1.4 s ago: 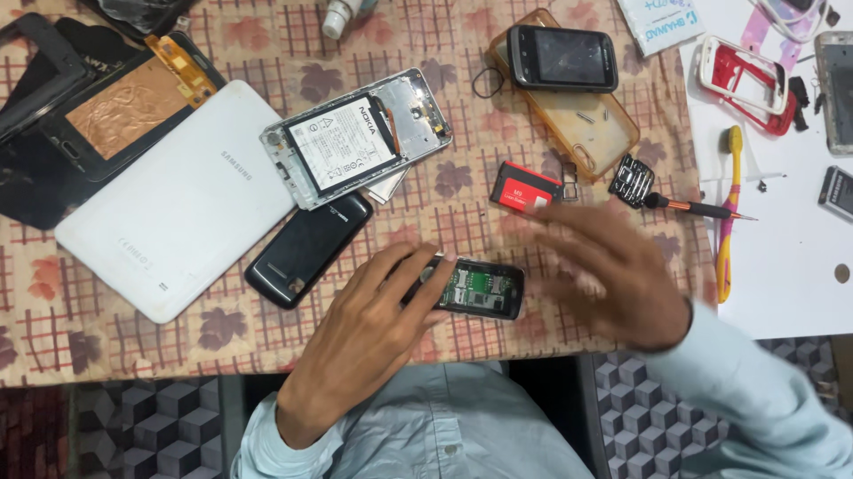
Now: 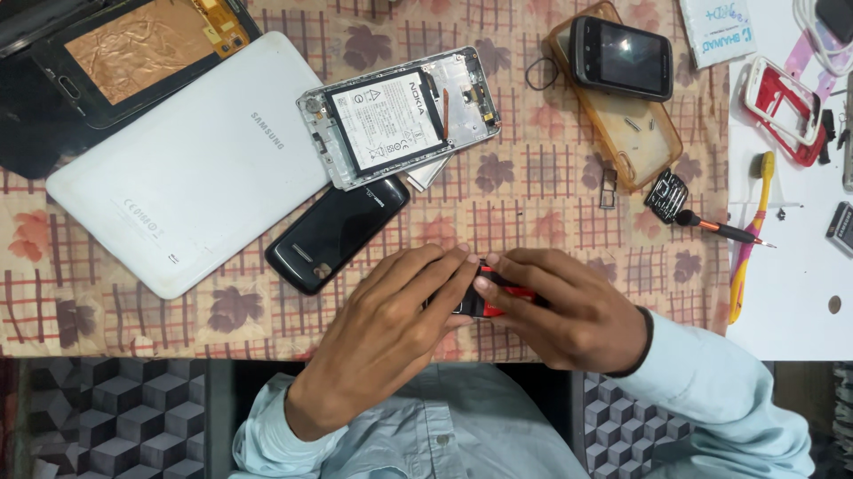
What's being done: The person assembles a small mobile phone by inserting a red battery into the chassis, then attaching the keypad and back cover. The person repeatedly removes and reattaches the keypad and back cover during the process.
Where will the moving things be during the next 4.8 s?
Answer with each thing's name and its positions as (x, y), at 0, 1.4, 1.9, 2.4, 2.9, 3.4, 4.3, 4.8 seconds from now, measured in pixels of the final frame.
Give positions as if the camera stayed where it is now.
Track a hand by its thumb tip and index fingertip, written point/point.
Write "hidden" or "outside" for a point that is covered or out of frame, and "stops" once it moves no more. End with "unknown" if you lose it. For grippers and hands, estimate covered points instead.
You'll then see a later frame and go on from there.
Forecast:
opened Nokia smartphone: (400, 117) (400, 117) (400, 117) (400, 117) (424, 81) (425, 75) (424, 68) (424, 68)
left hand: (457, 323)/(464, 261) (438, 313)/(462, 263) (452, 314)/(468, 251) (437, 340)/(452, 277) (443, 340)/(444, 281) (334, 304)/(307, 240) (325, 300)/(319, 251) (442, 313)/(461, 260)
right hand: (510, 312)/(481, 277) (491, 314)/(483, 297) (500, 323)/(473, 294) (450, 208)/(407, 122) (478, 134)/(422, 15) (468, 127)/(434, 24) (484, 247)/(468, 183) (505, 319)/(480, 268)

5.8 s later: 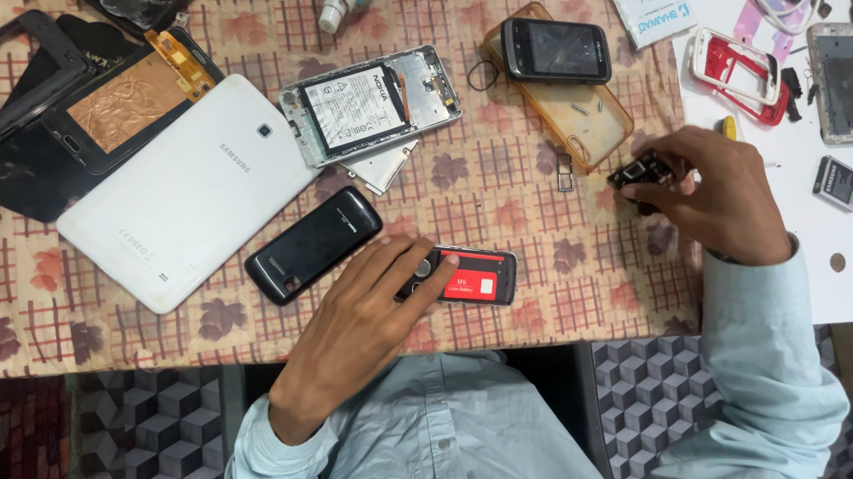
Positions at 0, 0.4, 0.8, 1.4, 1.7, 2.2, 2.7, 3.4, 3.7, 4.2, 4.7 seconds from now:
small black keypad phone body: (453, 275) (463, 271) (472, 245) (458, 234) (456, 247) (464, 253) (459, 282) (440, 259) (428, 266) (430, 275) (444, 291)
red phone battery: (473, 278) (479, 271) (484, 237) (461, 220) (468, 230) hidden hidden (506, 164) (494, 178) (495, 192) (495, 192)
black phone keypad: (640, 174) (614, 239) (564, 261) (554, 259) stops
left hand: (417, 310)/(450, 257) (418, 294)/(448, 247) (458, 275)/(449, 222) (438, 260)/(448, 192) (406, 253)/(453, 204) (414, 257)/(457, 211) (426, 281)/(457, 251) (400, 283)/(412, 249) (412, 272)/(408, 240) (416, 283)/(415, 251) (434, 294)/(429, 267)
right hand: (630, 193)/(641, 151) (622, 247)/(619, 207) (569, 270)/(564, 241) (486, 238)/(474, 208) (482, 230)/(470, 216) (464, 239)/(434, 224) (467, 281)/(404, 247) (505, 137)/(508, 128) (473, 170)/(478, 135) (497, 199)/(501, 161) (559, 290)/(545, 230)

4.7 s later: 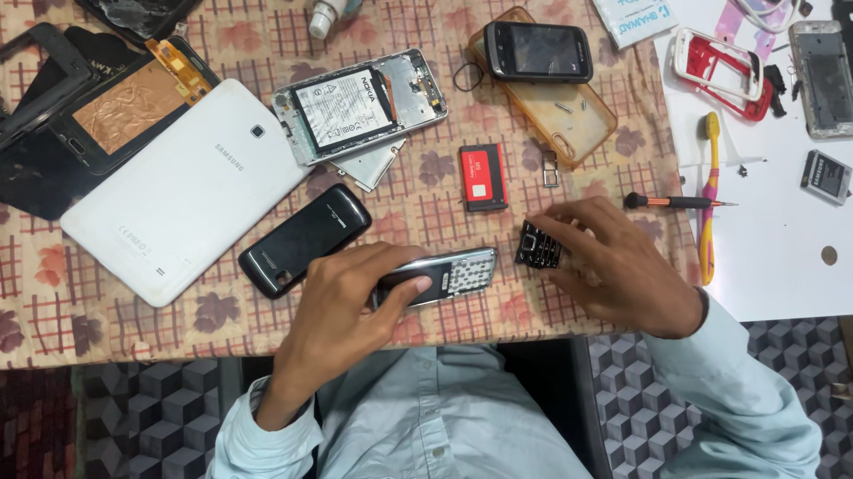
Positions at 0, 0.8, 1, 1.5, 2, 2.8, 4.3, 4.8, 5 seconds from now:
small black keypad phone body: (433, 278) (452, 269) (450, 271) (451, 274) (452, 274) (451, 270) (467, 273) stops
black phone keypad: (540, 245) (488, 272) (487, 268) (485, 271) (481, 273) (483, 267) (496, 263) (494, 270) (493, 269)
left hand: (423, 280)/(419, 255) (443, 285)/(440, 238) (448, 307)/(442, 244) (449, 307)/(443, 246) (449, 305)/(444, 246) (449, 302)/(445, 244) (450, 312)/(464, 246) (460, 306)/(461, 248) (449, 303)/(467, 254)
right hand: (549, 278)/(534, 219) (502, 306)/(489, 262) (505, 298)/(485, 260) (524, 294)/(485, 267) (497, 304)/(475, 263) (497, 317)/(477, 251) (511, 302)/(514, 241) (511, 306)/(504, 253) (509, 305)/(501, 254)

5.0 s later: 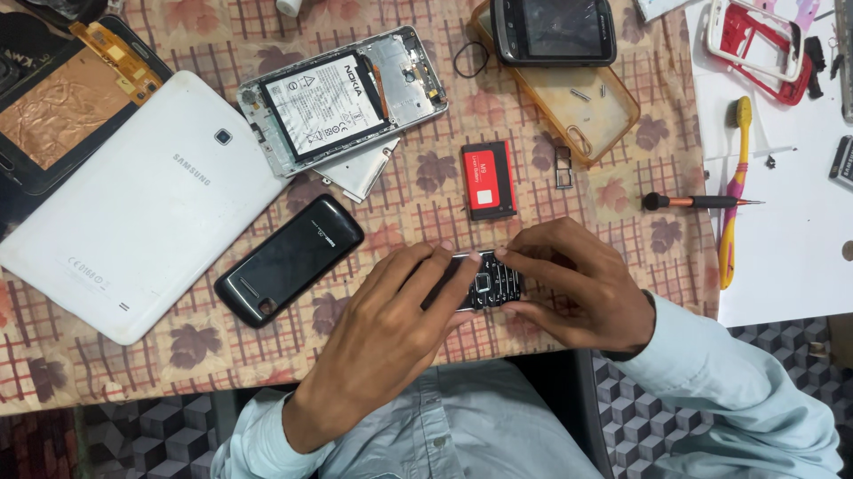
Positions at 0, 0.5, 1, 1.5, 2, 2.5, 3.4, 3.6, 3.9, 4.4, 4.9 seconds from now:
small black keypad phone body: (460, 283) (459, 281) (457, 273) (453, 262) (450, 273) (444, 274) (443, 281) (449, 281) (449, 283) (434, 272) (427, 274)
black phone keypad: (494, 281) (493, 281) (493, 269) (492, 261) (486, 268) (480, 267) (481, 273) (488, 274) (486, 275) (473, 263) (468, 273)
left hand: (444, 312)/(464, 259) (482, 324)/(470, 266) (473, 307)/(473, 258) (472, 296)/(480, 275) (474, 323)/(462, 310) (470, 311)/(466, 292) (469, 329)/(470, 310) (478, 329)/(469, 314) (491, 324)/(481, 304) (474, 307)/(475, 288) (459, 312)/(463, 295)
right hand: (510, 309)/(502, 256) (510, 309)/(492, 267) (513, 301)/(494, 284) (503, 288)/(489, 276) (508, 324)/(505, 306) (516, 299)/(504, 284) (513, 304)/(509, 289) (531, 323)/(524, 299) (525, 317)/(526, 301) (535, 287)/(542, 271) (554, 252)/(564, 247)

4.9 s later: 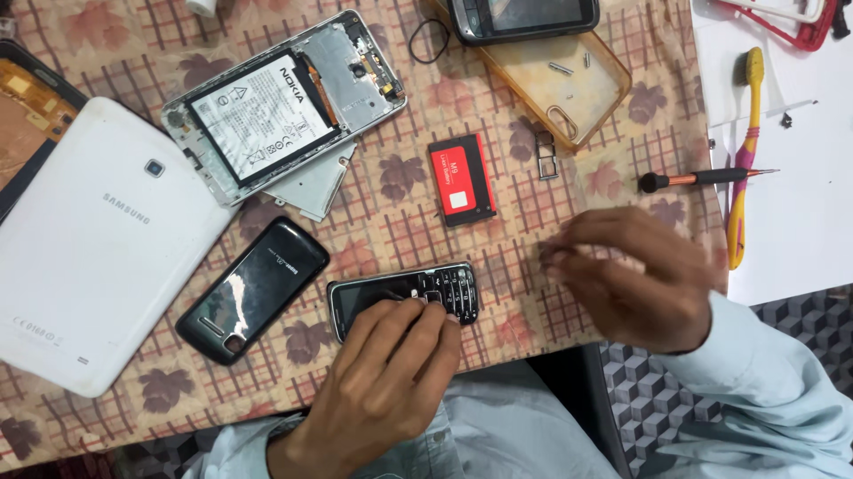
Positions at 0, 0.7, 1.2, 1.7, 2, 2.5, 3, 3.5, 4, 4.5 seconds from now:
small black keypad phone body: (403, 299) (412, 302) (414, 300) (420, 301) (417, 302) (416, 305) (417, 304) (419, 306) (419, 307) (420, 299)
left hand: (441, 339)/(445, 321) (445, 340)/(433, 274) (432, 337)/(417, 264) (430, 334)/(416, 280) (431, 337)/(416, 270) (420, 348)/(421, 276) (418, 349)/(422, 277) (429, 340)/(431, 281) (443, 356)/(431, 283) (435, 335)/(443, 293)
right hand: (545, 262)/(556, 259) (472, 326)/(462, 261) (483, 321)/(462, 260) (478, 325)/(459, 263) (484, 325)/(448, 261) (475, 333)/(457, 275) (479, 326)/(463, 282) (474, 327)/(466, 294) (477, 342)/(467, 286) (487, 305)/(476, 285)

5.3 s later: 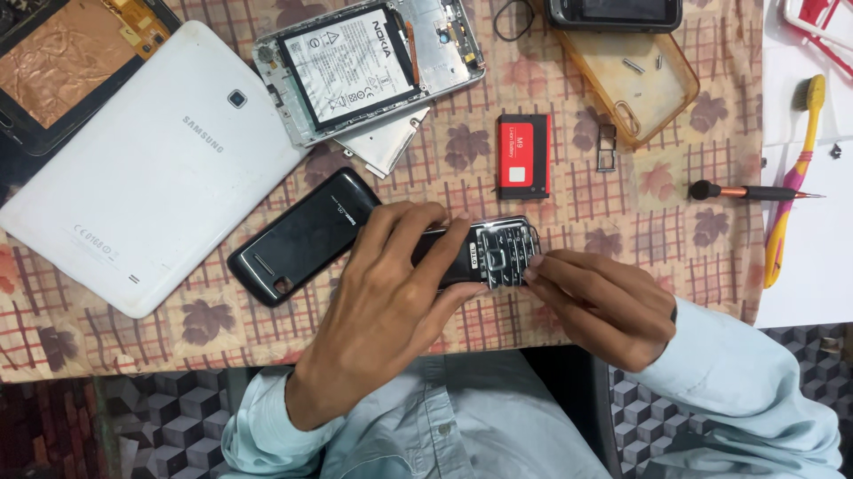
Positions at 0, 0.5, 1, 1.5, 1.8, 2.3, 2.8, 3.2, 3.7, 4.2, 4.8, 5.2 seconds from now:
small black keypad phone body: (467, 254) (467, 253) (463, 249) (468, 252) (469, 256) (475, 257) (474, 261) stops
left hand: (474, 294)/(457, 225) (476, 294)/(460, 224) (475, 295)/(472, 227) (474, 291)/(471, 227) (457, 299)/(466, 227) (462, 298)/(461, 232) (455, 296)/(461, 230) stops
right hand: (558, 293)/(540, 271) (541, 285)/(538, 268) (537, 279)/(531, 264) (505, 288)/(517, 252) (508, 294)/(512, 242) (511, 287)/(509, 249) (504, 285)/(498, 247) (511, 284)/(496, 245) (506, 281)/(496, 246) (514, 277)/(495, 249) (506, 290)/(499, 256) (503, 269)/(491, 253)

